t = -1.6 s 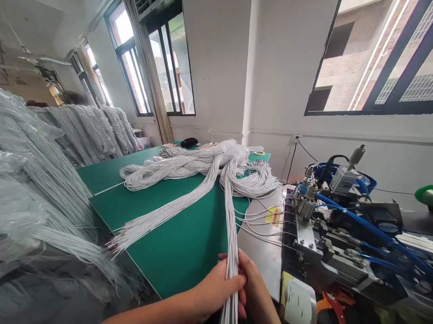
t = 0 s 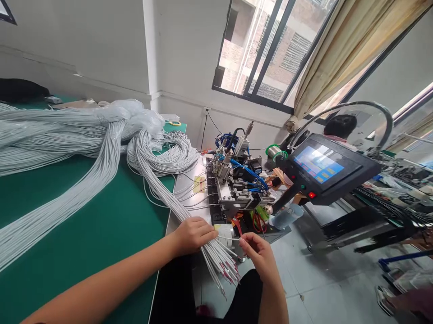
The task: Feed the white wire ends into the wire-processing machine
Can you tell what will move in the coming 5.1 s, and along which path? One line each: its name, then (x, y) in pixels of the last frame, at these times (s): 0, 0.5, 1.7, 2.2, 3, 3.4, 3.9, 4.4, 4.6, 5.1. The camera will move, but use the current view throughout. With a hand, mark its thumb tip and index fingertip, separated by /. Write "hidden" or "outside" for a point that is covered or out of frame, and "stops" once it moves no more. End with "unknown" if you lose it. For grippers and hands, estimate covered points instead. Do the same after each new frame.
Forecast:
single white wire: (230, 238) (223, 226) (221, 218) (222, 216) (220, 215) (219, 215) (213, 205) hidden hidden hidden
single white wire: hidden hidden hidden hidden hidden hidden (232, 237) (225, 222) (225, 220) (221, 216)
left hand: (213, 237)/(217, 235) (212, 230)/(215, 228) (214, 221)/(216, 221) (214, 220)/(217, 218) (207, 224)/(215, 217) (205, 223)/(213, 218) (205, 222)/(215, 217) (214, 223)/(216, 223) (213, 222)/(217, 221) (206, 221)/(214, 218)
right hand: (240, 240)/(240, 244) (233, 221)/(231, 222) (231, 215)/(227, 217) (231, 214)/(229, 220) (229, 215)/(231, 222) (228, 214)/(231, 222) (238, 241)/(240, 241) (236, 216)/(234, 216) (236, 214)/(233, 214) (228, 215)/(230, 220)

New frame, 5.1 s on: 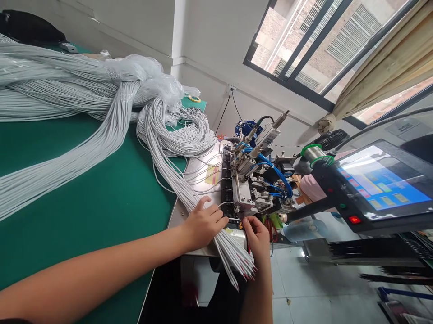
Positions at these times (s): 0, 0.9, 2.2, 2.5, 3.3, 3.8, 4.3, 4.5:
single white wire: hidden hidden (237, 228) (237, 219) (233, 218) (226, 203) hidden hidden
single white wire: hidden hidden hidden hidden hidden (243, 253) (240, 237) (246, 236)
left hand: (216, 221)/(226, 219) (211, 223)/(221, 220) (226, 227)/(229, 227) (221, 221)/(229, 220) (214, 223)/(225, 218) (212, 222)/(225, 218) (213, 223)/(224, 219) (222, 228)/(232, 230)
right hand: (243, 219)/(243, 224) (250, 235)/(248, 246) (253, 221)/(249, 226) (246, 218)/(245, 224) (242, 218)/(243, 227) (251, 260)/(250, 265) (259, 244)/(256, 249) (259, 237)/(257, 241)

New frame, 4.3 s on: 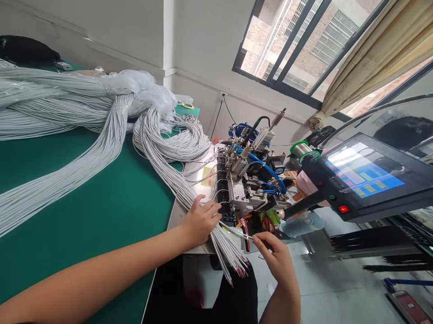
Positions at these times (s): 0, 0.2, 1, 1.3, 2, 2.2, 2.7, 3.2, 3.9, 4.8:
single white wire: (237, 233) (242, 232) (231, 217) (229, 216) (228, 216) hidden hidden hidden hidden hidden
single white wire: hidden hidden hidden hidden hidden (240, 250) (239, 235) (238, 232) (231, 216) (229, 217)
left hand: (211, 222)/(221, 217) (219, 226)/(228, 227) (215, 221)/(223, 217) (213, 220)/(221, 216) (211, 222)/(220, 218) (210, 222)/(220, 218) (210, 223)/(218, 216) (221, 230)/(231, 230) (211, 223)/(224, 215) (212, 223)/(222, 217)
right hand: (255, 239)/(253, 244) (254, 232)/(254, 236) (240, 218)/(240, 224) (239, 217)/(239, 224) (247, 230)/(245, 242) (250, 254)/(248, 259) (252, 237)/(252, 245) (249, 223)/(247, 230) (239, 216)/(240, 224) (241, 218)/(241, 227)

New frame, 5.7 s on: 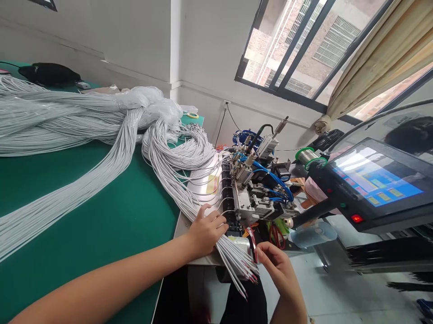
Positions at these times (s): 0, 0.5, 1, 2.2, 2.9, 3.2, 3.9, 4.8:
single white wire: hidden (244, 255) (242, 254) (244, 243) (243, 237) (239, 232) (236, 226) (232, 222)
left hand: (216, 234)/(227, 227) (220, 231)/(227, 230) (219, 231)/(228, 231) (225, 236)/(233, 236) (230, 236)/(231, 236) (222, 232)/(230, 232) (220, 229)/(229, 226) (216, 232)/(221, 228)
right hand: (257, 250)/(256, 255) (252, 259)/(251, 264) (250, 257)/(251, 264) (256, 246)/(255, 252) (256, 234)/(254, 233) (254, 231)/(250, 227) (245, 226)/(245, 232) (245, 230)/(246, 239)

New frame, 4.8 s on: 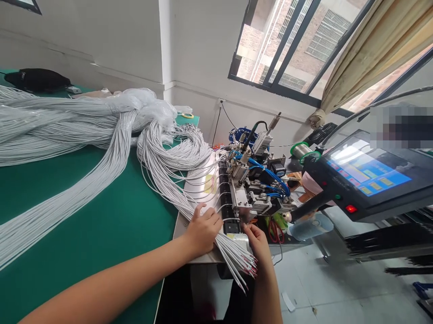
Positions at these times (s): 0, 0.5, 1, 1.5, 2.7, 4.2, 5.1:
single white wire: hidden hidden (245, 249) (243, 239) (233, 225) (232, 223) (225, 209)
left hand: (215, 230)/(220, 226) (215, 229)/(227, 225) (218, 233)/(229, 233) (224, 238)/(234, 236) (217, 231)/(225, 226) (216, 231)/(223, 224) (215, 230)/(220, 226)
right hand: (244, 226)/(245, 235) (258, 248)/(255, 255) (259, 256)/(257, 262) (259, 233)/(256, 235) (242, 224)/(245, 233) (243, 223)/(246, 231) (255, 232)/(254, 243)

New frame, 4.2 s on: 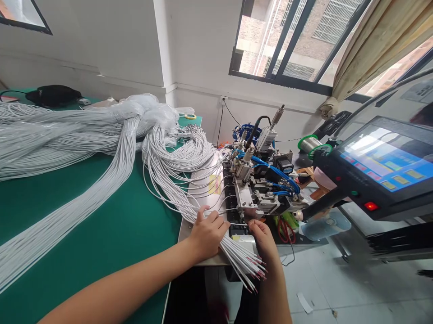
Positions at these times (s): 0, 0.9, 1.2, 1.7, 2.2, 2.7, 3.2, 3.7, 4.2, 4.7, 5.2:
single white wire: (237, 224) (230, 210) hidden hidden hidden hidden hidden hidden hidden hidden hidden
single white wire: hidden hidden hidden (246, 256) (246, 234) (246, 230) (246, 230) (245, 228) (244, 227) (240, 225) (239, 224)
left hand: (222, 233)/(228, 226) (220, 232)/(225, 227) (221, 232)/(230, 217) (221, 231)/(233, 223) (227, 236)/(237, 232) (227, 233)/(237, 231) (227, 233)/(237, 231) (225, 234)/(236, 229) (224, 235)/(235, 229) (224, 231)/(232, 226) (222, 231)/(231, 226)
right hand: (249, 224)/(253, 232) (262, 234)/(262, 244) (270, 246)/(268, 253) (258, 256)/(258, 262) (255, 229)/(255, 234) (259, 223)/(256, 228) (258, 225)/(255, 228) (256, 225)/(254, 229) (254, 224)/(253, 230) (249, 225)/(251, 232) (248, 224)/(251, 231)

